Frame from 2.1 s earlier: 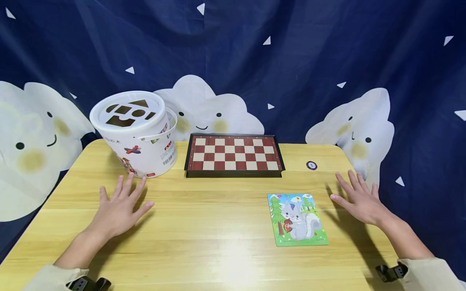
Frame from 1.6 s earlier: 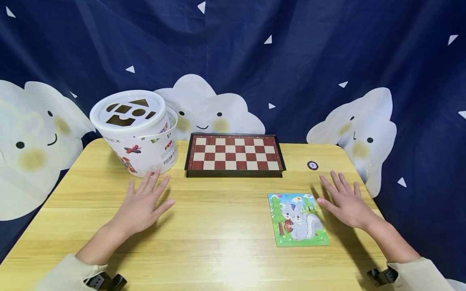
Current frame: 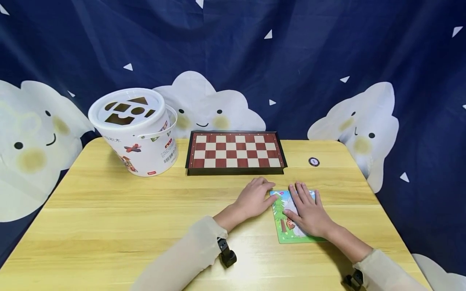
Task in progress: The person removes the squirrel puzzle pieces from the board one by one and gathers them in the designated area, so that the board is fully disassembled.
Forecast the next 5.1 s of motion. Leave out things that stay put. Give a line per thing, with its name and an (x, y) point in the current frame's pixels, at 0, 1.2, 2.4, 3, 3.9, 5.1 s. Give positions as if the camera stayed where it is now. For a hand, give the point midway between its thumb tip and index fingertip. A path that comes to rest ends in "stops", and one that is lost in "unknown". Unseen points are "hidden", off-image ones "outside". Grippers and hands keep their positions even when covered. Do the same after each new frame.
puzzle piece with green treetop and sky: (280, 200) (280, 199) (277, 195) (245, 195) (165, 192) (143, 198)
left hand: (276, 191) (277, 198) (270, 189) (238, 188) (158, 185) (137, 191)

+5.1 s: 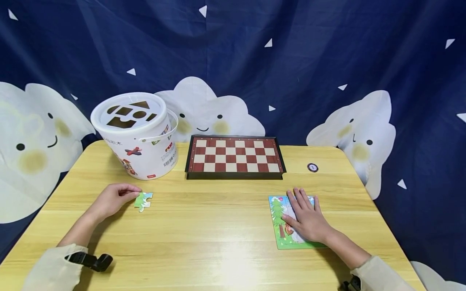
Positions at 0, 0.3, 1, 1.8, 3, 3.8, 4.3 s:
left hand: (137, 194) (137, 192) (195, 197) (273, 201) (285, 206) stops
right hand: (285, 204) (285, 204) (288, 203) (297, 207) unknown

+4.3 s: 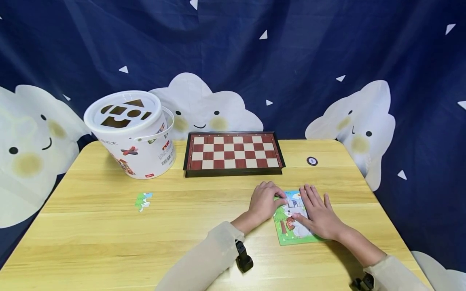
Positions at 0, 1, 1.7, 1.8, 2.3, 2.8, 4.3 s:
light blue puzzle piece with squirrel ears: (293, 199) (284, 194) (244, 195) (239, 195) (205, 194) (180, 196) hidden
left hand: (286, 200) (274, 194) (235, 197) (229, 196) (193, 197) (168, 199) (217, 186)

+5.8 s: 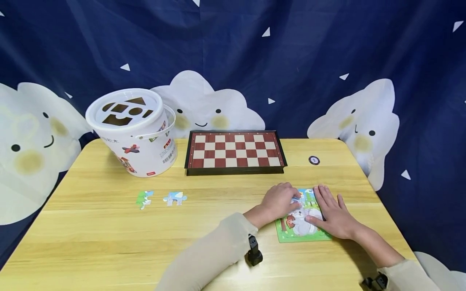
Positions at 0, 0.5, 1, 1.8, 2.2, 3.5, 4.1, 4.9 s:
blue and green corner puzzle piece: (310, 198) (309, 198) (308, 198) (309, 197) (309, 197) (286, 191) (246, 189) (200, 193)
left hand: (301, 203) (301, 204) (302, 204) (303, 203) (305, 204) (283, 195) (239, 195) (194, 200)

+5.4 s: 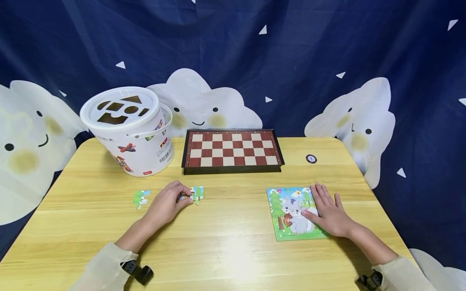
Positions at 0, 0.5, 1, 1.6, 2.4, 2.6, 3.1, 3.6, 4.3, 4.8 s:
left hand: (190, 200) (193, 198) (216, 192) (272, 202) (277, 211) (277, 211) (277, 211) (277, 207) (279, 206) (279, 201)
right hand: (307, 199) (307, 199) (301, 198) (285, 208) unknown

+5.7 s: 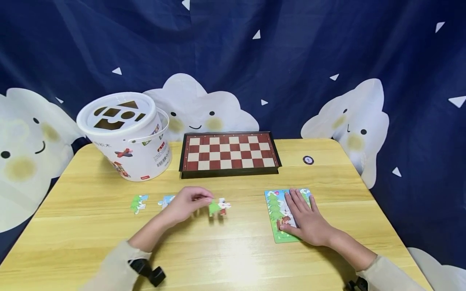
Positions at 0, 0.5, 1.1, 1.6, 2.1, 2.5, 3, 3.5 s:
green puzzle piece with squirrel cheek: (218, 207) (157, 216) (133, 225) stops
left hand: (211, 202) (149, 210) (124, 220) (124, 221) (125, 217) (157, 203) (227, 195) (271, 203)

